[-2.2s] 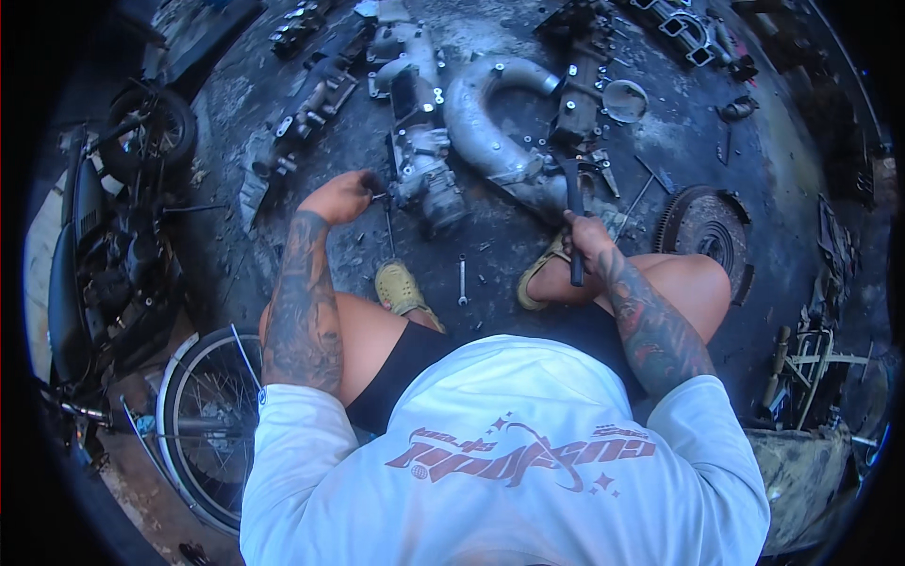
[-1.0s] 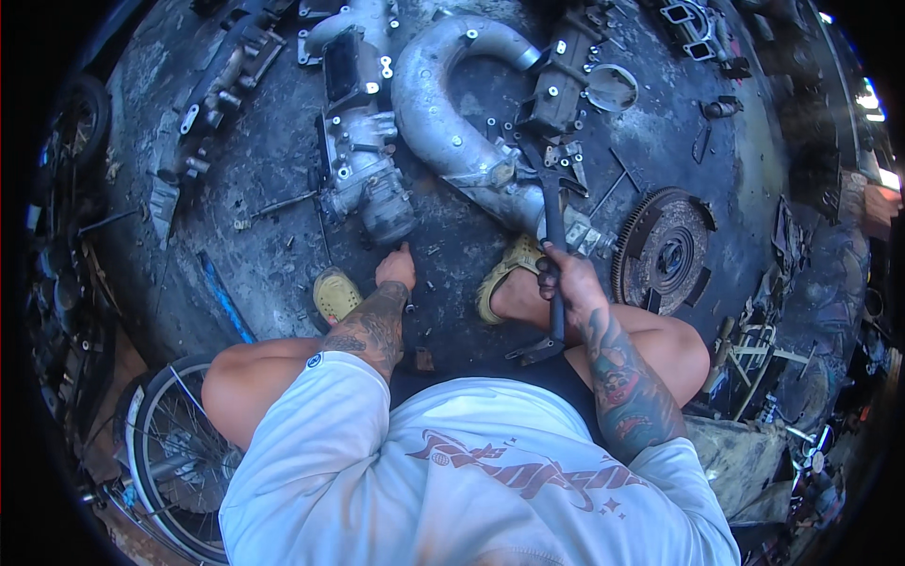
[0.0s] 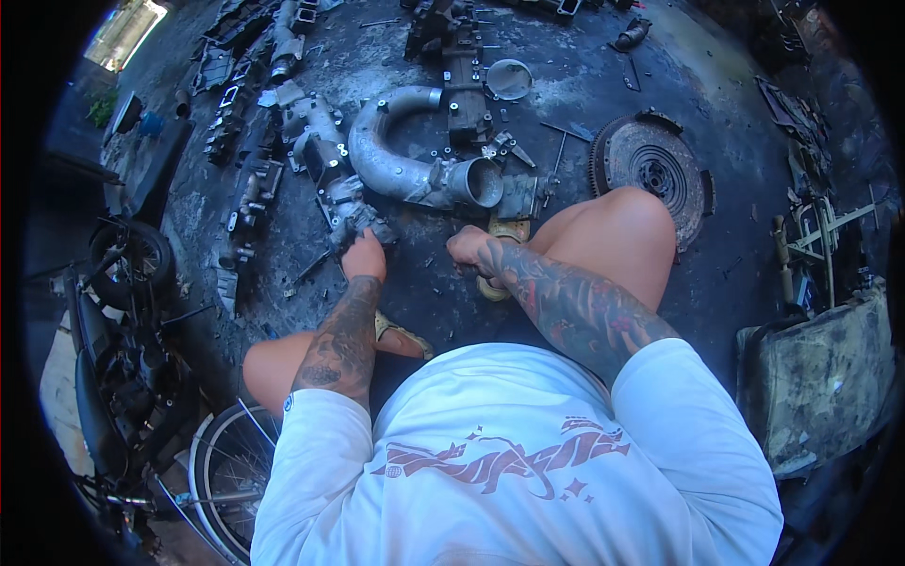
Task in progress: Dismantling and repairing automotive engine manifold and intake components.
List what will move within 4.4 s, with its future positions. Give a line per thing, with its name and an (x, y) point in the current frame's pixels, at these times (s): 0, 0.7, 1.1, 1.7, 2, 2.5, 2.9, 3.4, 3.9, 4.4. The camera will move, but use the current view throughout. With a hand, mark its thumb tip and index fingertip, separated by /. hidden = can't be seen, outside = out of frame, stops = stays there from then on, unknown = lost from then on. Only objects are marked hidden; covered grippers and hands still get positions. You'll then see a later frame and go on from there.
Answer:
claw hammer: (467, 262) (435, 257) (453, 237) (453, 237) (453, 237) (453, 237) (453, 237) (465, 255) (458, 256) (516, 170)
silver combination wrench: (419, 245) (401, 179) (439, 176) (451, 170) (454, 165) (453, 157) (442, 172) (438, 165) (453, 162) (473, 155)
left hand: (373, 243)/(370, 240) (361, 169)/(365, 173) (418, 180)/(422, 187) (427, 187)/(432, 168) (426, 184)/(434, 170) (430, 182)/(435, 169) (440, 194)/(435, 169) (439, 193)/(434, 166) (441, 196)/(436, 170) (441, 188)/(442, 169)
right hand: (465, 271)/(463, 264) (452, 256)/(447, 248) (463, 169)/(473, 165) (464, 153)/(467, 156) (463, 144)/(466, 148) (455, 141)/(465, 137) (471, 205)/(467, 181) (471, 257)/(477, 257) (454, 261)/(468, 261) (536, 169)/(542, 158)

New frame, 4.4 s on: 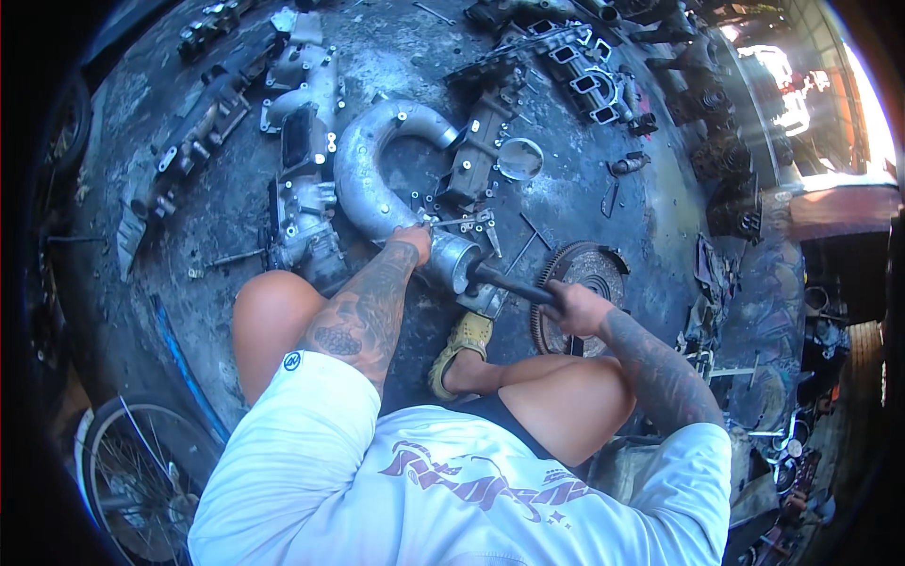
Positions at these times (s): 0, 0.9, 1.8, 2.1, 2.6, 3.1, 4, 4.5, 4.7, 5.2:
claw hammer: (516, 287) (527, 268) (569, 242) (573, 278) (593, 273) (588, 276) (558, 232) (565, 227) (575, 240) (575, 244)
silver combination wrench: (455, 221) (454, 222) (454, 206) (452, 206) (450, 200) (452, 198) (419, 207) stops
left hand: (419, 248)/(425, 225) (410, 247)/(428, 224) (446, 223)/(431, 221) (448, 217)/(434, 218) (447, 215)/(432, 219) (450, 209)/(439, 205) (412, 189)/(414, 192) (425, 205)/(418, 197) (418, 207)/(417, 201) (415, 214)/(416, 212)
right hand: (545, 309)/(549, 296) (563, 242)/(573, 230) (592, 265)/(584, 287) (589, 299)/(578, 314) (615, 282)/(599, 293) (609, 284)/(595, 298) (582, 242)/(560, 249) (587, 245)/(563, 264) (594, 248)/(573, 264) (594, 252)/(576, 264)

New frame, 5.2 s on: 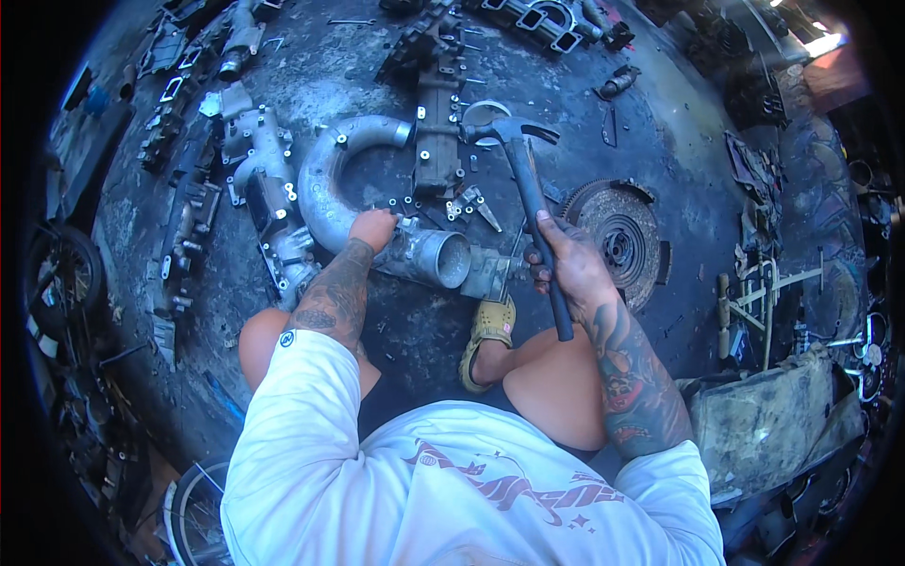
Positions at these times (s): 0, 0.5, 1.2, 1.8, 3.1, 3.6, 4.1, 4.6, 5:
claw hammer: (534, 205) (542, 202) (545, 210) (583, 242) (603, 219) (619, 213) (598, 229) (466, 274) (329, 248)
silver combination wrench: (392, 215) (394, 220) (374, 262) (382, 257) (383, 255) (380, 254) (379, 261) (389, 270) (395, 271)
left hand: (387, 225)/(390, 222) (390, 231)/(393, 226) (369, 258)/(360, 234) (384, 270)/(378, 245) (390, 254)/(378, 259) (389, 253)/(372, 255) (376, 270)/(375, 285) (393, 303)/(377, 304) (398, 303)/(379, 295)
right hand: (544, 214)/(532, 233) (551, 217)/(537, 234) (551, 217)/(534, 235) (591, 231)/(569, 250) (608, 228)/(584, 249) (618, 235)/(592, 237) (602, 245)/(587, 255) (486, 293)/(490, 275) (351, 252)/(350, 245)

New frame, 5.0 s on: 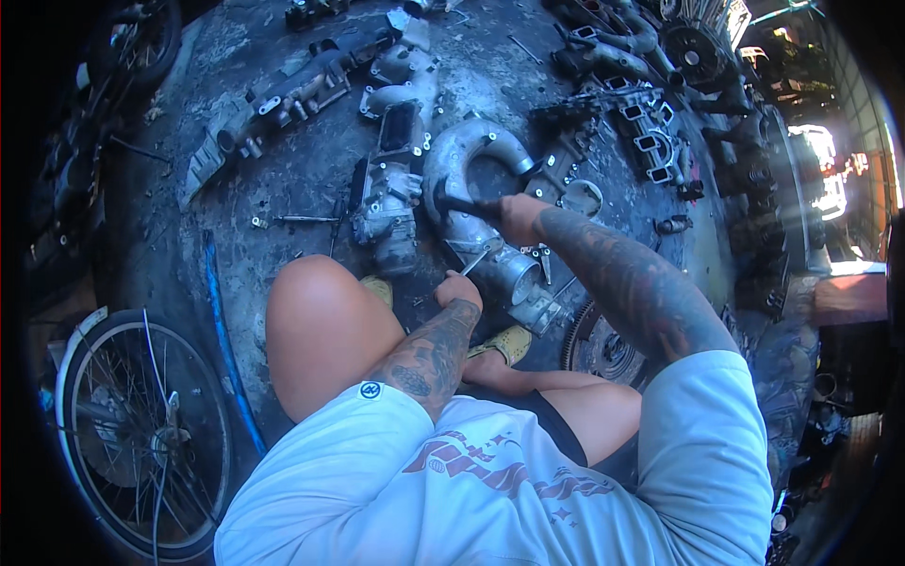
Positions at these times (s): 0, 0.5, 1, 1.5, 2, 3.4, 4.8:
claw hammer: (477, 208) (469, 221) (574, 253) (575, 320) (567, 311) (564, 311) (570, 316)
silver combination wrench: (475, 262) (478, 266) (482, 256) (446, 249) (484, 251) (500, 261) (491, 250)
left hand: (463, 288)/(446, 273) (465, 293)/(455, 286) (465, 276)/(462, 269) (443, 263)/(435, 255) (491, 245)/(479, 240) (521, 277)/(495, 245) (471, 271)/(483, 237)
right hand: (499, 223)/(491, 218) (498, 220)/(487, 217) (580, 274)/(583, 254) (578, 319)/(574, 312) (567, 319)/(568, 303) (561, 321)/(566, 307) (581, 331)/(584, 321)

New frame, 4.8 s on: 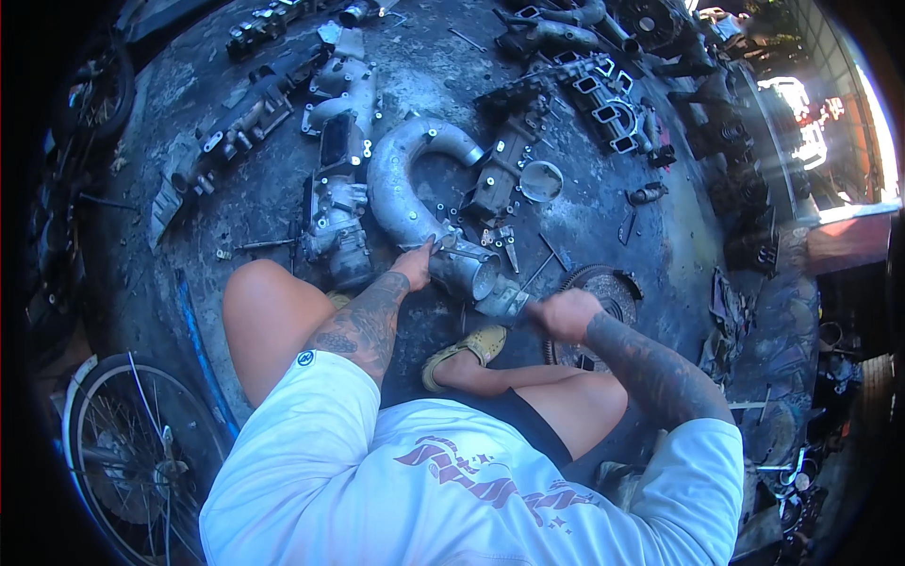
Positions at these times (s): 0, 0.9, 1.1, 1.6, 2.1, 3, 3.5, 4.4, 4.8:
claw hammer: (526, 306) (566, 208) (568, 269) (525, 322) (522, 315) (524, 313) (519, 310) (477, 317) (413, 341)
silver combination wrench: (444, 248) (463, 233) (467, 229) (465, 222) (452, 224) (429, 224) (429, 223) hidden hidden
left hand: (425, 273)/(433, 235) (433, 264)/(432, 237) (455, 245)/(443, 238) (464, 233)/(441, 224) (459, 224)/(431, 233) (435, 218)/(422, 230) (436, 218)/(421, 226) (470, 166)/(462, 171) (423, 272)/(429, 261)
right hand: (539, 320)/(542, 308) (564, 234)/(573, 241) (574, 285)/(563, 297) (521, 323)/(514, 334) (517, 319)/(507, 327) (518, 314)/(510, 328) (513, 312)/(505, 325) (471, 337)/(476, 331) (437, 318)/(426, 323)

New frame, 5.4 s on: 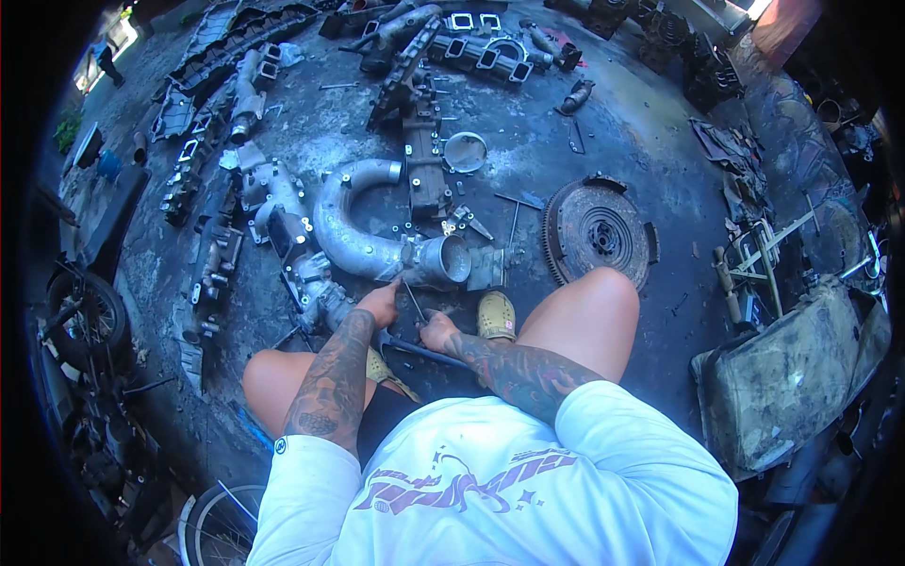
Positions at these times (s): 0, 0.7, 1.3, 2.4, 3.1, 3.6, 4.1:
silver combination wrench: (414, 300) (397, 288) (394, 283) (419, 262) (412, 252) (407, 246) (407, 241)
left hand: (391, 307)/(398, 275) (392, 280)/(391, 261) (388, 277)/(395, 261) (402, 275)/(400, 264) (412, 284)/(414, 283) (412, 281)/(403, 273) (408, 266)/(400, 262)
right hand: (417, 321)/(418, 315) (386, 315)/(396, 313) (374, 311)/(375, 314) (427, 250)/(438, 247) (389, 250)/(399, 243) (399, 234)/(404, 227) (404, 230)/(407, 230)

